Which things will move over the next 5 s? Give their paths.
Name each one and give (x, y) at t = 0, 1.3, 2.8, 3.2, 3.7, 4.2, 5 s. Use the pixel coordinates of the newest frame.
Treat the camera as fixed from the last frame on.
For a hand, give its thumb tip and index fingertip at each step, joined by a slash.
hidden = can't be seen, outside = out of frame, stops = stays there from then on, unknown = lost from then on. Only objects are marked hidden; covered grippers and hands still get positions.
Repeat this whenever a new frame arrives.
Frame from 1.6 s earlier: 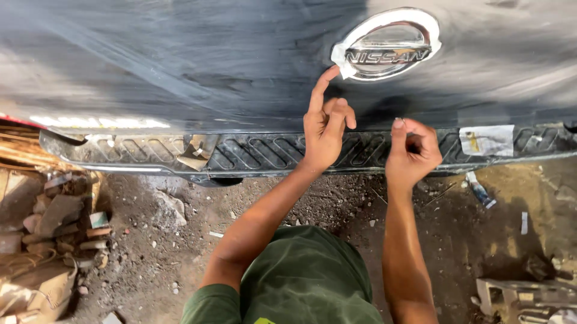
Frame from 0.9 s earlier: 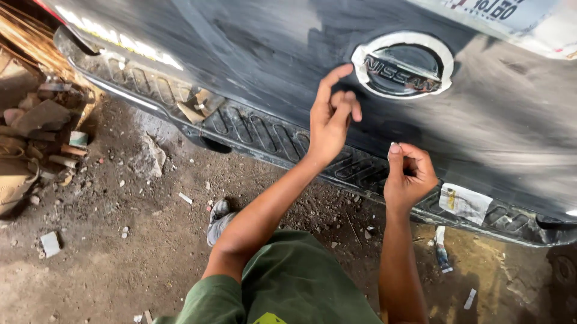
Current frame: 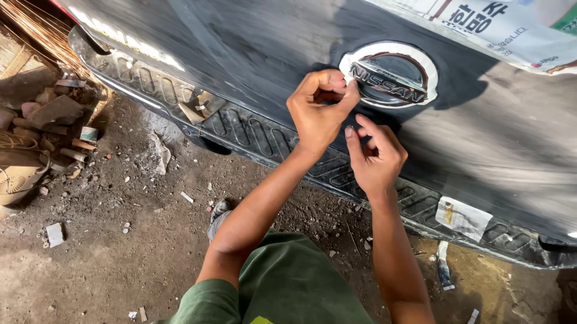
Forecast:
small piece of white masking tape: hidden hidden (364, 151) (399, 135) (395, 134) (423, 131) (409, 103)
left hand: (353, 83)/(344, 77) (340, 89)/(358, 68) (357, 155)/(359, 150) (388, 149)/(387, 142) (382, 138)/(381, 139) (371, 134)/(369, 135) (402, 110)/(405, 107)
right hand: (350, 130)/(360, 116) (329, 119)/(355, 90) (365, 157)/(372, 150) (408, 136)/(412, 131) (405, 133)/(410, 130) (435, 128)/(437, 128) (416, 98)/(427, 92)

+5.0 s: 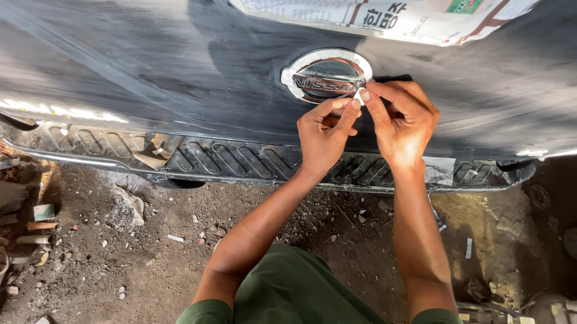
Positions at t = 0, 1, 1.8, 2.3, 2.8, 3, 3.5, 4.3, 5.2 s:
small piece of white masking tape: (360, 96) (365, 101) (365, 91) (364, 93) (354, 99) (351, 95) (349, 89) (359, 96) (361, 95)
left hand: (355, 104)/(357, 99) (355, 105)/(351, 106) (358, 97)/(353, 95) (355, 92)/(348, 93) (348, 105)/(343, 110) (348, 102)/(342, 105) (345, 96)/(342, 98) (379, 82)/(357, 57) (369, 86)/(357, 60)
right hand: (365, 92)/(372, 84) (377, 103)/(387, 92) (370, 96)/(372, 98) (367, 97)/(368, 99) (364, 99)/(369, 92) (361, 96)/(367, 90) (356, 89)/(362, 83) (353, 105)/(356, 105) (361, 97)/(362, 94)

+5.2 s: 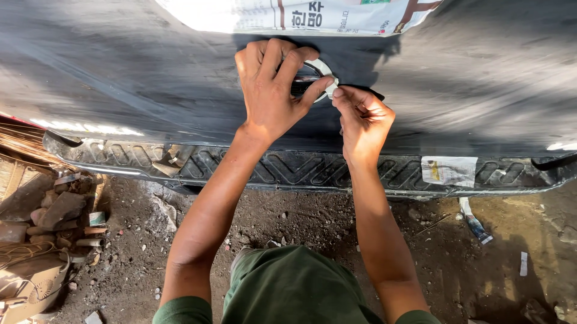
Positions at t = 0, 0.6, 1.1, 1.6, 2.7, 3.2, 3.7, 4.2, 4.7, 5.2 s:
small razor blade: hidden (338, 138) (323, 141) (317, 143) hidden hidden hidden hidden hidden hidden
left hand: (333, 79)/(313, 54) (338, 81)/(311, 48) (338, 81)/(307, 57) (339, 86)/(305, 60) (338, 86)/(310, 56) (331, 82)/(310, 59) (338, 73)/(305, 70) (316, 114)/(322, 82) (304, 127)/(301, 92) (253, 91)/(256, 75)
right hand: (338, 92)/(339, 89) (336, 100)/(336, 99) (338, 97)/(331, 101) (337, 98)/(328, 105) (319, 111)/(328, 94) (333, 94)/(338, 99) (335, 103)/(336, 106) (332, 112)/(335, 85) (329, 111)/(341, 76) (331, 107)/(338, 86)

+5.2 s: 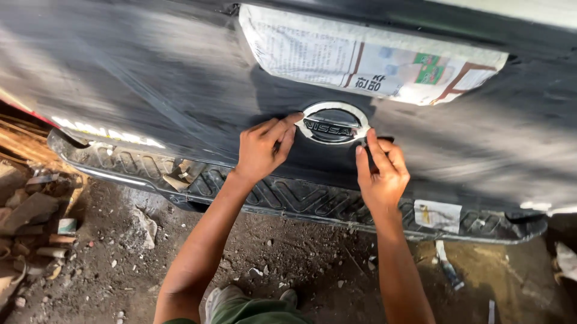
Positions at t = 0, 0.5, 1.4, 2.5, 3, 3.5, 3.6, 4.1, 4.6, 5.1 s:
left hand: (292, 126)/(299, 114) (311, 141)/(308, 118) (302, 164)/(294, 126) (222, 299)/(223, 290) outside outside outside outside outside outside
right hand: (357, 149)/(370, 133) (333, 172)/(354, 148) unknown

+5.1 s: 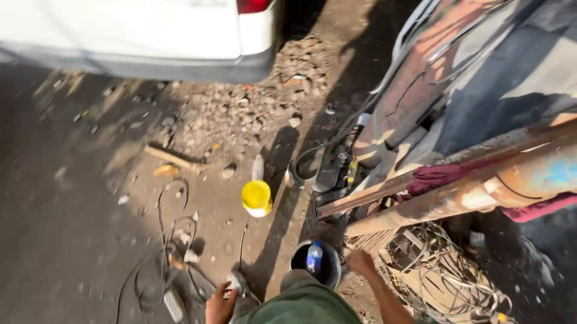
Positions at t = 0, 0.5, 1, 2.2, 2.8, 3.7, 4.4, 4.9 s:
long strip of white masking tape: hidden hidden outside outside outside (387, 125) (322, 261) outside
left hand: (238, 288)/(232, 282) (254, 158)/(251, 154) (304, 111)/(305, 109) (325, 73)/(328, 75) (314, 77)/(316, 78) (400, 74)/(406, 66) (400, 76)/(398, 76) (345, 99)/(343, 91)
right hand: (346, 260)/(346, 263) (344, 220)/(343, 219) (418, 78)/(422, 78) outside outside (410, 96)/(407, 90) outside outside

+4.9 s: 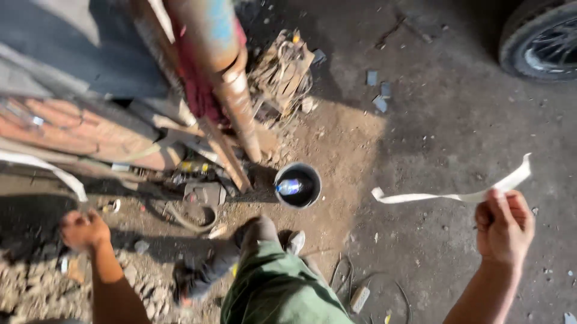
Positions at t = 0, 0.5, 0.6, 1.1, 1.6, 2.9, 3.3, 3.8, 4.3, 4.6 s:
long strip of white masking tape: (460, 197) (430, 148) (432, 125) outside outside outside outside outside outside outside
left hand: (93, 211)/(81, 216) (373, 146)/(373, 141) (422, 103)/(423, 96) outside outside outside outside outside outside outside
right hand: (497, 193)/(489, 200) (445, 135)/(444, 133) (448, 110)/(448, 109) outside outside outside outside outside outside outside

